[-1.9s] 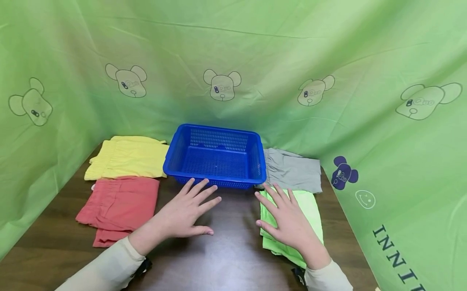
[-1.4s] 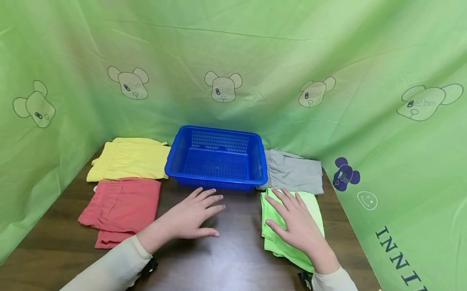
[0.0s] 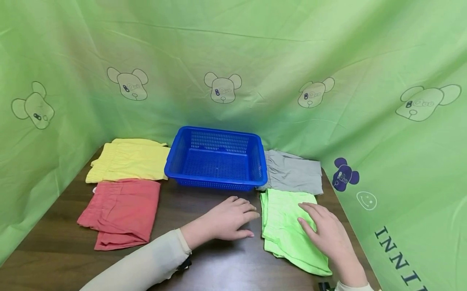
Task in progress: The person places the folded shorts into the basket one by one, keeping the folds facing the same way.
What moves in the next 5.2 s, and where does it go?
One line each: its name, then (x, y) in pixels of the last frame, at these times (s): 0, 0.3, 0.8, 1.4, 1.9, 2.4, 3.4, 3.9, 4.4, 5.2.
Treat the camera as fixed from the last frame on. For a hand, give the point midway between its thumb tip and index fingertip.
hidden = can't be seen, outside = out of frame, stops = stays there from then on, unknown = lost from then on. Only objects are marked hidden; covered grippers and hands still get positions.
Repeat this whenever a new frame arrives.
neon green folded shorts: (293, 228) (293, 228) (293, 228) (293, 228) (293, 228) (293, 228) (289, 228) (284, 228) (277, 229) (268, 229)
left hand: (261, 227) (267, 226) (279, 226) (293, 233) (293, 230) (290, 232) (287, 232) (281, 232) (274, 232) (264, 232)
right hand: (305, 214) (310, 214) (315, 216) (316, 219) (313, 225) (310, 229) (305, 231) (299, 232) (291, 232) (282, 232)

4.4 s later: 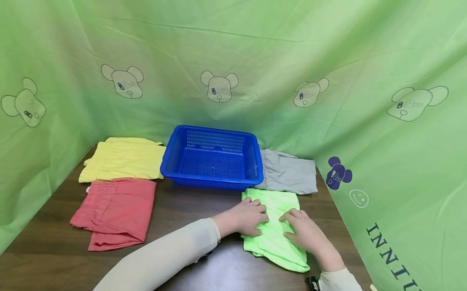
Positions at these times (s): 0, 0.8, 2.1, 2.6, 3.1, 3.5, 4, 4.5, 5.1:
neon green folded shorts: (274, 226) (264, 226) (250, 226) (243, 226) (236, 225) (231, 225) (225, 224) (218, 224) (213, 224)
left hand: (270, 230) (261, 231) (246, 230) (238, 230) (231, 229) (226, 229) (219, 228) (212, 227) (207, 226)
right hand: (287, 230) (278, 230) (263, 229) (256, 228) (250, 227) (244, 227) (238, 226) (231, 226) (227, 226)

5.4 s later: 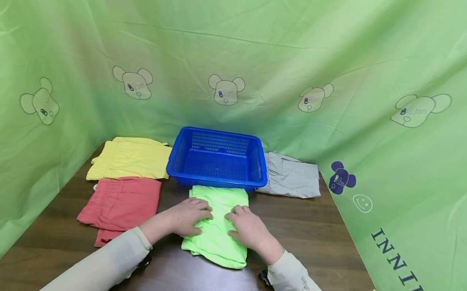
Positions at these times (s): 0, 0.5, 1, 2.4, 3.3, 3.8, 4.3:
left hand: (211, 226) (212, 226) (210, 223) (195, 206) (198, 212) stops
right hand: (231, 227) (233, 226) (237, 223) (252, 214) (250, 217) (249, 221) (249, 221)

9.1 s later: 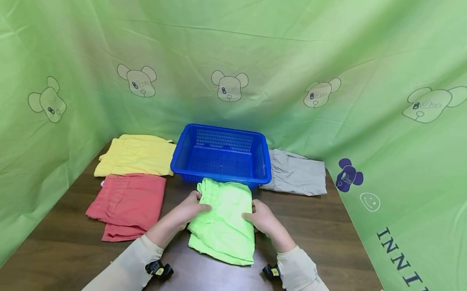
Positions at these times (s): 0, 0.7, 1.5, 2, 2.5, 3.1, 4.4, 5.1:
neon green folded shorts: (223, 219) (225, 219) (224, 219) (223, 218) (223, 220) (223, 216) (228, 178) (228, 162)
left hand: (210, 204) (212, 203) (206, 202) (204, 202) (202, 203) (200, 202) (206, 164) (207, 148)
right hand: (249, 213) (249, 209) (250, 210) (250, 207) (250, 208) (253, 204) (259, 169) (259, 153)

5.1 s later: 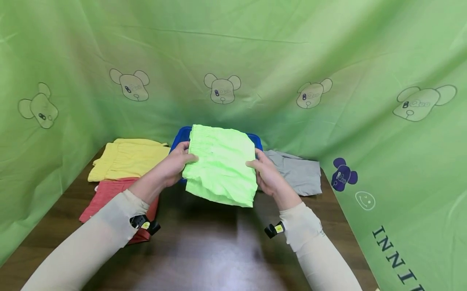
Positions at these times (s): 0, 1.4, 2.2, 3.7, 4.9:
neon green folded shorts: (221, 163) (223, 141) (221, 144) (221, 153) (219, 156)
left hand: (200, 150) (204, 129) (204, 133) (204, 142) (202, 147)
right hand: (252, 154) (250, 134) (247, 137) (246, 146) (246, 152)

